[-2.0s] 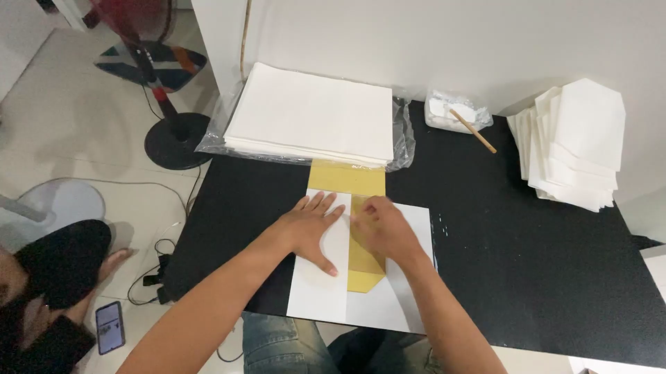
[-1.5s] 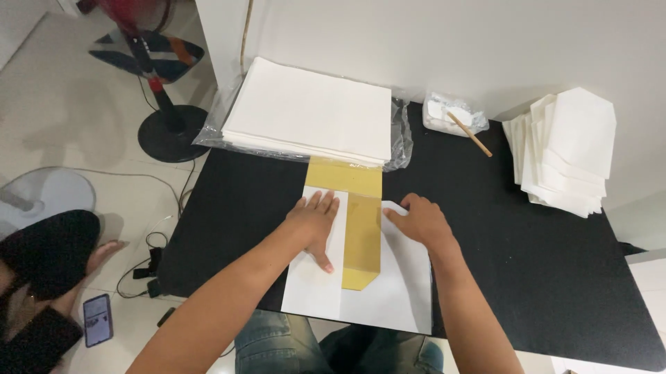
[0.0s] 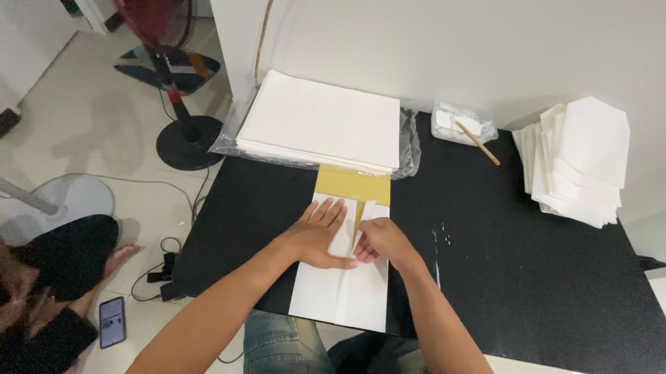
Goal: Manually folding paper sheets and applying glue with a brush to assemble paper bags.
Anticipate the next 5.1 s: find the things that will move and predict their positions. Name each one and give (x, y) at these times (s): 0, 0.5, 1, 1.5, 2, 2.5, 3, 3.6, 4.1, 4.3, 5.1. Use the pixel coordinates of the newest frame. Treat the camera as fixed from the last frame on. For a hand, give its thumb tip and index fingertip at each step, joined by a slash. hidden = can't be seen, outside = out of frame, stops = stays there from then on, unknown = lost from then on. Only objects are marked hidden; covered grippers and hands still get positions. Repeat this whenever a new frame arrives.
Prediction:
left hand: (360, 268)/(345, 213) (353, 261)/(354, 221) (352, 271)/(355, 214) (356, 271)/(354, 209) (350, 279)/(353, 209) (351, 280)/(354, 208) (352, 281)/(353, 209) (355, 283)/(352, 214) (357, 255)/(355, 203) (351, 226)/(343, 189) (337, 229)/(342, 196)
right hand: (358, 228)/(355, 244) (361, 244)/(359, 243) (354, 299)/(362, 255) (364, 287)/(363, 261) (377, 311)/(377, 275) (381, 321)/(378, 294) (385, 258)/(383, 239) (376, 248)/(387, 220) (335, 329)/(336, 304) (332, 329)/(335, 301) (383, 311)/(403, 279)

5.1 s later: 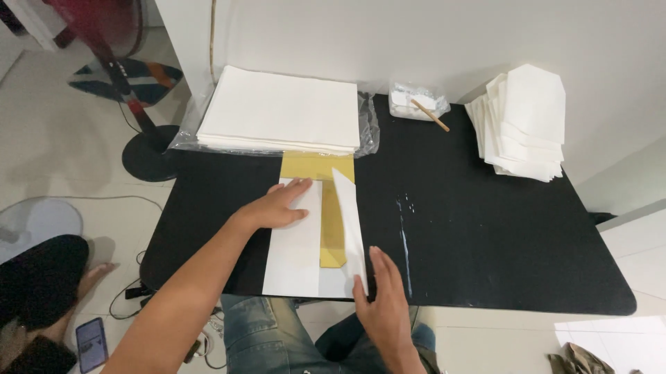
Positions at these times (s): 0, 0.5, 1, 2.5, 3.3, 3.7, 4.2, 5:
white paper sheet: (316, 238) (335, 244) stops
wooden glue brush: (430, 114) (430, 114) (430, 114) (432, 112) (491, 105) (505, 188) (467, 238) (448, 220)
left hand: (306, 211)/(309, 180) (376, 247)/(390, 226) (384, 261)/(404, 234) (381, 257)/(392, 229) (384, 249)/(393, 225) (381, 244)/(384, 213) stops
right hand: (355, 281)/(372, 249) (387, 273)/(415, 256) (401, 250)/(392, 244) (435, 128)/(458, 114) (516, 103)/(503, 107) (525, 185)/(503, 181) (457, 238)/(454, 229) (436, 217)/(433, 217)

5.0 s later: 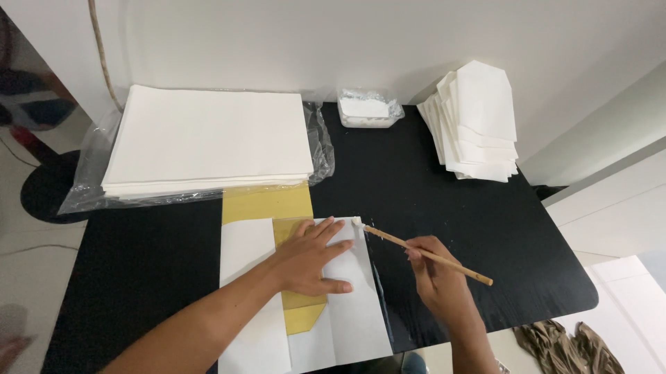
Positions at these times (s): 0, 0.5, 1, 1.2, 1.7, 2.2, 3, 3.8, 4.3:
wooden glue brush: (423, 252) (421, 222) (425, 232) (433, 238) (423, 242) (427, 241) (444, 248) (436, 255) (467, 136)
right hand: (410, 252)/(405, 249) (410, 217)/(400, 221) (397, 226)/(386, 227) (404, 231)/(391, 234) (394, 230)/(384, 233) (396, 228)/(386, 229) (410, 236)/(408, 241) (404, 245)/(404, 254) (450, 123)/(440, 129)

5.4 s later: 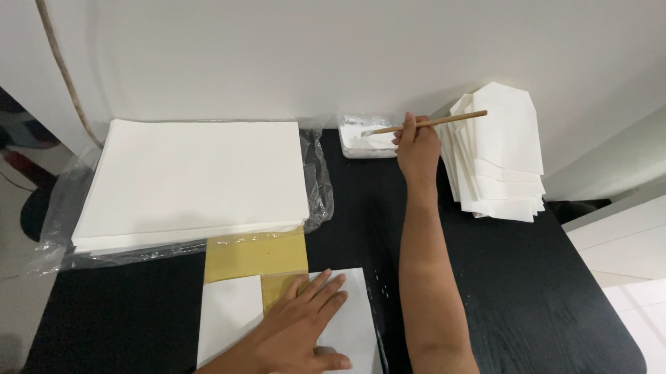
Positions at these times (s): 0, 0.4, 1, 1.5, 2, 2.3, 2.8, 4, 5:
wooden glue brush: (424, 124) (479, 117) (538, 238) outside outside outside outside outside outside
left hand: (354, 364)/(349, 297) (352, 363)/(347, 297) (351, 366)/(347, 299) (348, 362)/(351, 302) (349, 362)/(352, 303) (349, 361)/(352, 303) (349, 361)/(353, 302) (352, 355)/(350, 295) (350, 351)/(349, 295)
right hand: (410, 114)/(401, 128) (469, 99)/(446, 120) (536, 213)/(494, 238) outside outside outside/(409, 359) outside outside outside

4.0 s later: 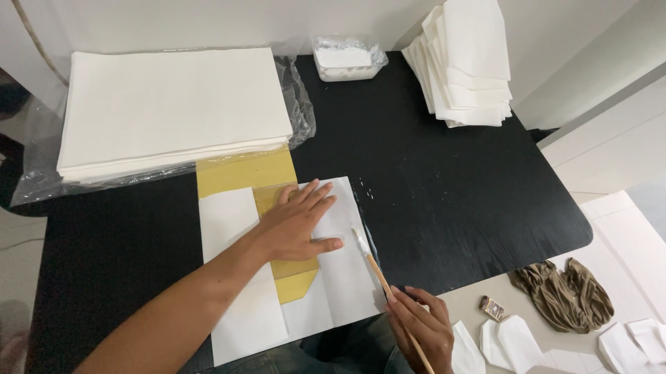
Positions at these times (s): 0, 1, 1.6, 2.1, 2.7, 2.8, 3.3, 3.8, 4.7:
wooden glue brush: (393, 302) (419, 303) (450, 310) (482, 316) (450, 278) (458, 286) (426, 223) (430, 223) (448, 319)
right hand: (387, 311)/(389, 294) (411, 318)/(417, 299) (412, 280)/(411, 282) (434, 290)/(441, 298) (403, 262)/(404, 267) (409, 273)/(409, 280) (385, 206)/(388, 212) (387, 209)/(388, 215) (422, 313)/(422, 298)

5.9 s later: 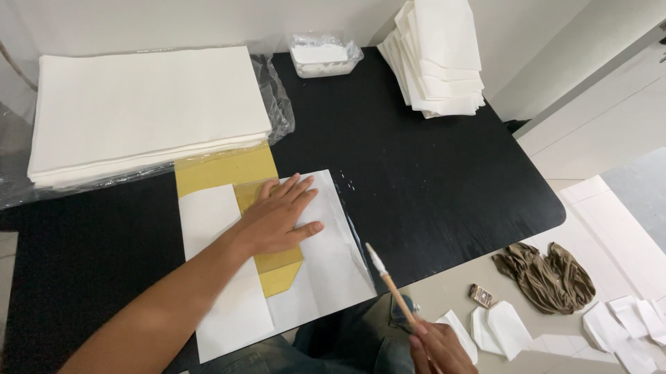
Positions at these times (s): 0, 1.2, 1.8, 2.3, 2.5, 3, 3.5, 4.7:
wooden glue brush: (408, 314) (386, 324) (459, 301) (460, 264) (452, 267) (449, 264) (469, 262) (467, 225)
right hand: (407, 340)/(413, 319) (384, 358)/(383, 336) (444, 293)/(435, 286) (403, 262)/(407, 252) (402, 270)/(405, 263) (398, 269)/(400, 261) (409, 267)/(413, 263) (406, 234)/(413, 236)

